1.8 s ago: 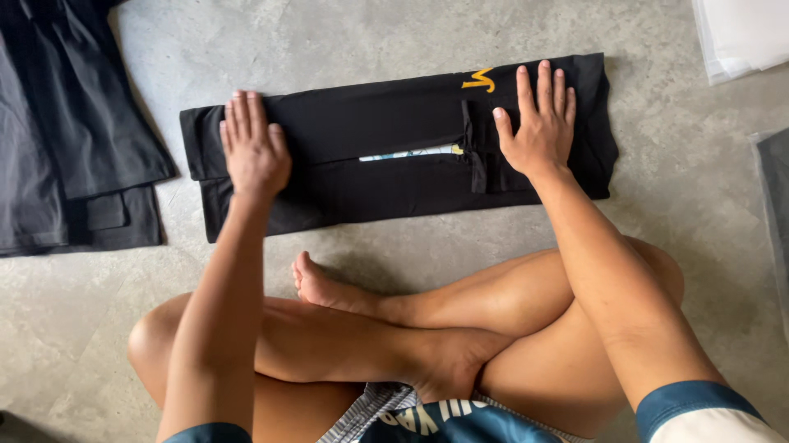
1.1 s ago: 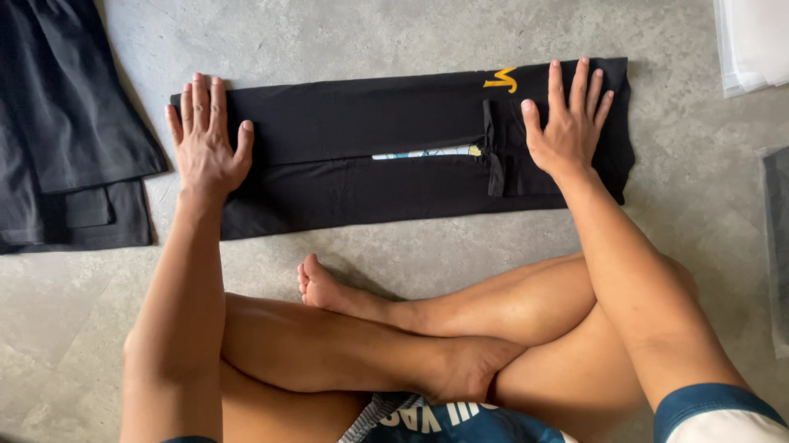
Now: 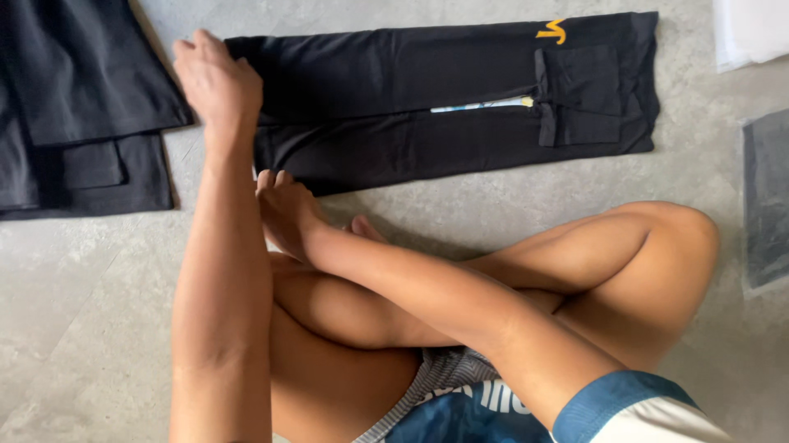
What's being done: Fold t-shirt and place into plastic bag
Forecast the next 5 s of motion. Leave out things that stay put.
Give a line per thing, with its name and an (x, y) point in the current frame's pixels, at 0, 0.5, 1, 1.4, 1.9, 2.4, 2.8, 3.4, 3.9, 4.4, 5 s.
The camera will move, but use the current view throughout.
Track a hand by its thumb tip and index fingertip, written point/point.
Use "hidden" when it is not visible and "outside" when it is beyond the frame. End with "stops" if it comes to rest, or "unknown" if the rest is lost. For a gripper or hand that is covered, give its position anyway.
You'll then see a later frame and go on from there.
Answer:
black printed t-shirt: (444, 103) (434, 99) (477, 87) (535, 72) (548, 71) (481, 94) (469, 112) (478, 100) (475, 100) (477, 95) (469, 82)
left hand: (237, 61)/(216, 53) (226, 47)/(211, 50) outside outside (634, 27)/(627, 10) (505, 162)/(465, 120) (462, 52)/(435, 49) outside outside (493, 174)/(509, 116) (427, 170)/(407, 168)
right hand: (267, 200)/(267, 198) (250, 191)/(249, 202) (374, 142)/(362, 148) (630, 103)/(624, 67) (649, 94)/(645, 86) (593, 81)/(613, 57) (557, 55)/(577, 50) (596, 14)/(608, 10) (594, 12)/outside (517, 104)/(554, 79) (521, 138)/(541, 140)

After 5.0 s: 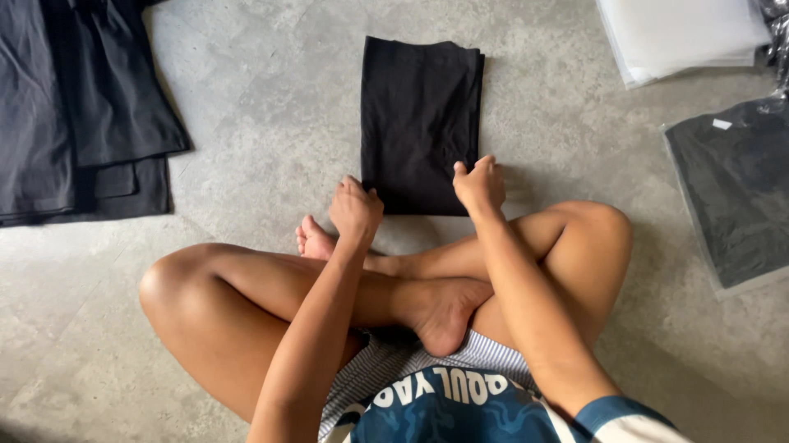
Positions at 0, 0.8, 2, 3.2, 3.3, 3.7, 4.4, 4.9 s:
black printed t-shirt: (420, 127) (422, 133) (428, 127) (424, 113) (416, 110) (404, 136) stops
left hand: (375, 191)/(358, 190) (367, 195)/(358, 193) (382, 83)/(376, 95) (414, 112)/(421, 81) (406, 107)/(405, 70) (393, 156)/(368, 148) (361, 98)/(357, 81) (346, 93)/(336, 95)
right hand: (458, 164)/(478, 165) (475, 167)/(481, 169) (475, 70)/(488, 78) (439, 89)/(463, 66) (415, 124)/(446, 96) (440, 133)/(455, 112) (462, 88)/(462, 75) (460, 77)/(469, 81)

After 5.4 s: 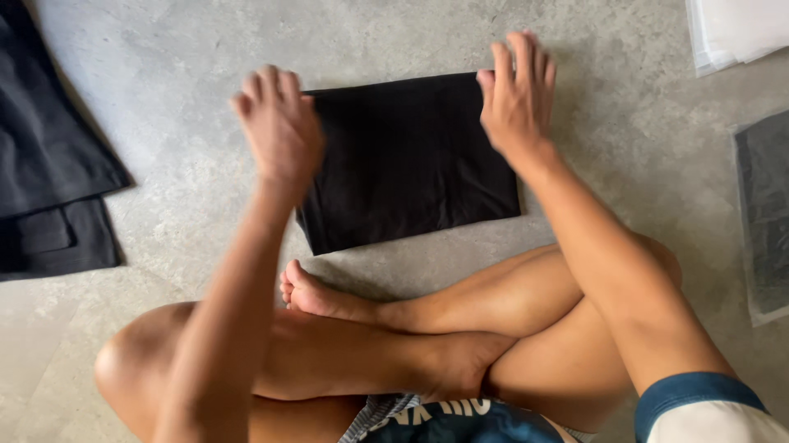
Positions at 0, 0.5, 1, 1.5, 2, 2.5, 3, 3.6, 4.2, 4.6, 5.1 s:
black printed t-shirt: (409, 160) (397, 174) (404, 163) (369, 153) (355, 268) (378, 238) (344, 64) (358, 92) (370, 114) (367, 102) (379, 109)
left hand: (304, 102)/(287, 82) (352, 193)/(316, 153) (311, 112)/(295, 99) (253, 126)/(241, 126) (282, 333)/(277, 299) (241, 219)/(220, 202) (300, 160)/(277, 172) (308, 198)/(297, 195) (311, 209)/(305, 205) (321, 181)/(315, 184) (318, 177)/(316, 179)
right hand: (481, 71)/(493, 53) (466, 164)/(481, 122) (316, 247)/(290, 236) (310, 263)/(313, 254) (467, 315)/(432, 311) (512, 184)/(487, 163) (436, 123)/(450, 122) (438, 162)/(449, 159) (439, 178)/(448, 176) (440, 113)/(440, 120) (451, 114)/(456, 126)

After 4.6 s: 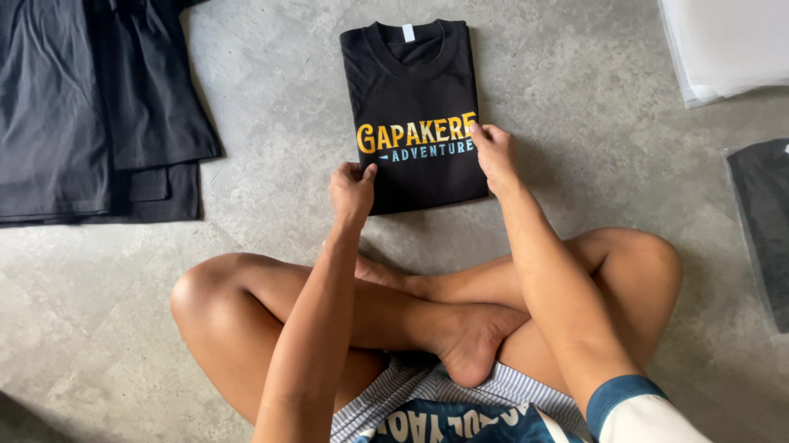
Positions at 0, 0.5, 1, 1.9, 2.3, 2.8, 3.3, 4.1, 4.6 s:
black printed t-shirt: (413, 118) (421, 125) (423, 132) (430, 131) (427, 126) (427, 126) (423, 130) (336, 117) (336, 117)
clear plastic bag: hidden hidden hidden hidden hidden hidden hidden (744, 48) (663, 39)
left hand: (373, 167)/(366, 173) (371, 164)/(368, 168) (377, 115)/(363, 127) (370, 40)/(363, 33) (417, 151)/(409, 114) (409, 177)/(387, 144) (422, 175)/(402, 132) (378, 144)/(354, 105) (363, 156)/(341, 117)
right hand: (471, 126)/(471, 134) (480, 127)/(484, 139) (480, 69)/(484, 89) (478, 39)/(492, 34) (458, 118)/(472, 88) (448, 165)/(462, 131) (434, 158)/(448, 123) (687, 87)/(708, 63) (578, 86)/(587, 69)

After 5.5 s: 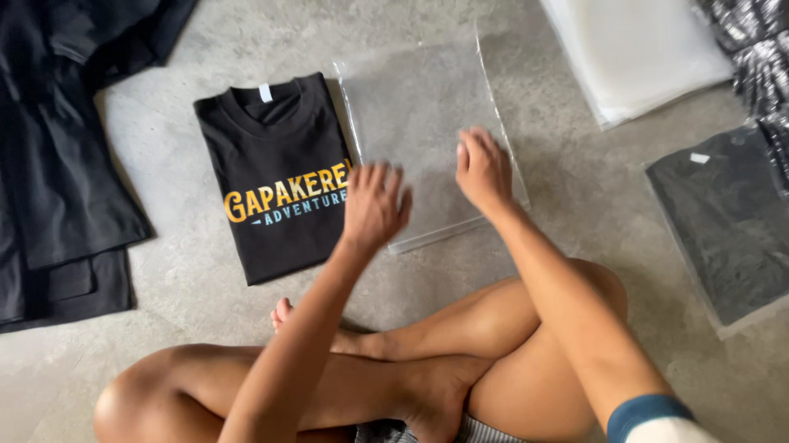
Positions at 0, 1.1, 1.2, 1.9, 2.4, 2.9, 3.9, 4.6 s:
black printed t-shirt: (281, 176) (284, 177) (289, 170) (318, 166) (320, 165) (352, 190) (465, 181) (421, 236)
clear plastic bag: (429, 138) (428, 128) (430, 124) (429, 119) (429, 119) (429, 119) (328, 118) (374, 116)
left hand: (410, 191)/(403, 168) (322, 227)/(287, 182) (331, 241)/(293, 198) (245, 196)/(226, 207) (235, 208)/(218, 199) (320, 226)/(312, 183) (374, 225)/(382, 206) (359, 190)/(358, 196)
right hand: (460, 148)/(460, 136) (442, 202)/(447, 172) (431, 201)/(436, 170) (330, 156)/(345, 142) (310, 162)/(305, 131) (323, 178)/(318, 177) (514, 168)/(508, 143) (425, 230)/(416, 209)

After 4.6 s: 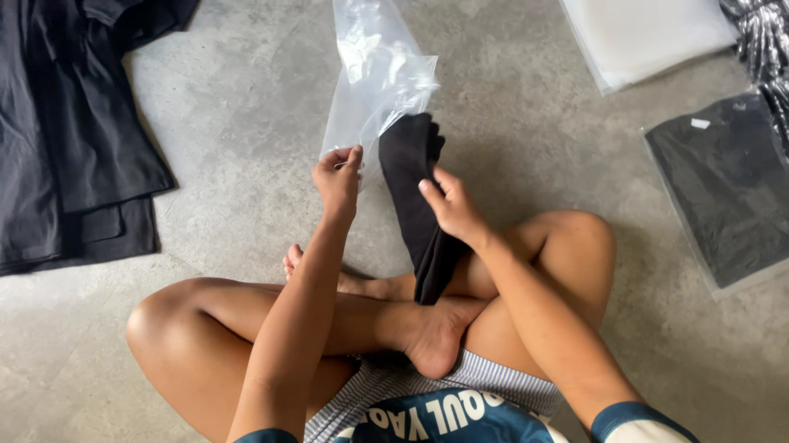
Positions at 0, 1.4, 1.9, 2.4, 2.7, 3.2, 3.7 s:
black printed t-shirt: (422, 203) (426, 168) (434, 149) (430, 149) (434, 143) (428, 137) (430, 132)
clear plastic bag: (376, 80) (441, 110) (446, 147) (450, 149) (448, 149) (438, 146) (438, 146)
left hand: (361, 147)/(359, 154) (423, 178)/(400, 143) (417, 208)/(393, 187) (450, 249)/(458, 228) (431, 228)/(420, 199) (407, 177)/(386, 152) (439, 144)/(431, 107)
right hand: (420, 179)/(412, 160) (415, 162)/(420, 148) (438, 111)/(446, 99) (457, 145)/(463, 129) (432, 167)/(450, 143) (400, 182)/(424, 152) (469, 94)/(464, 93)

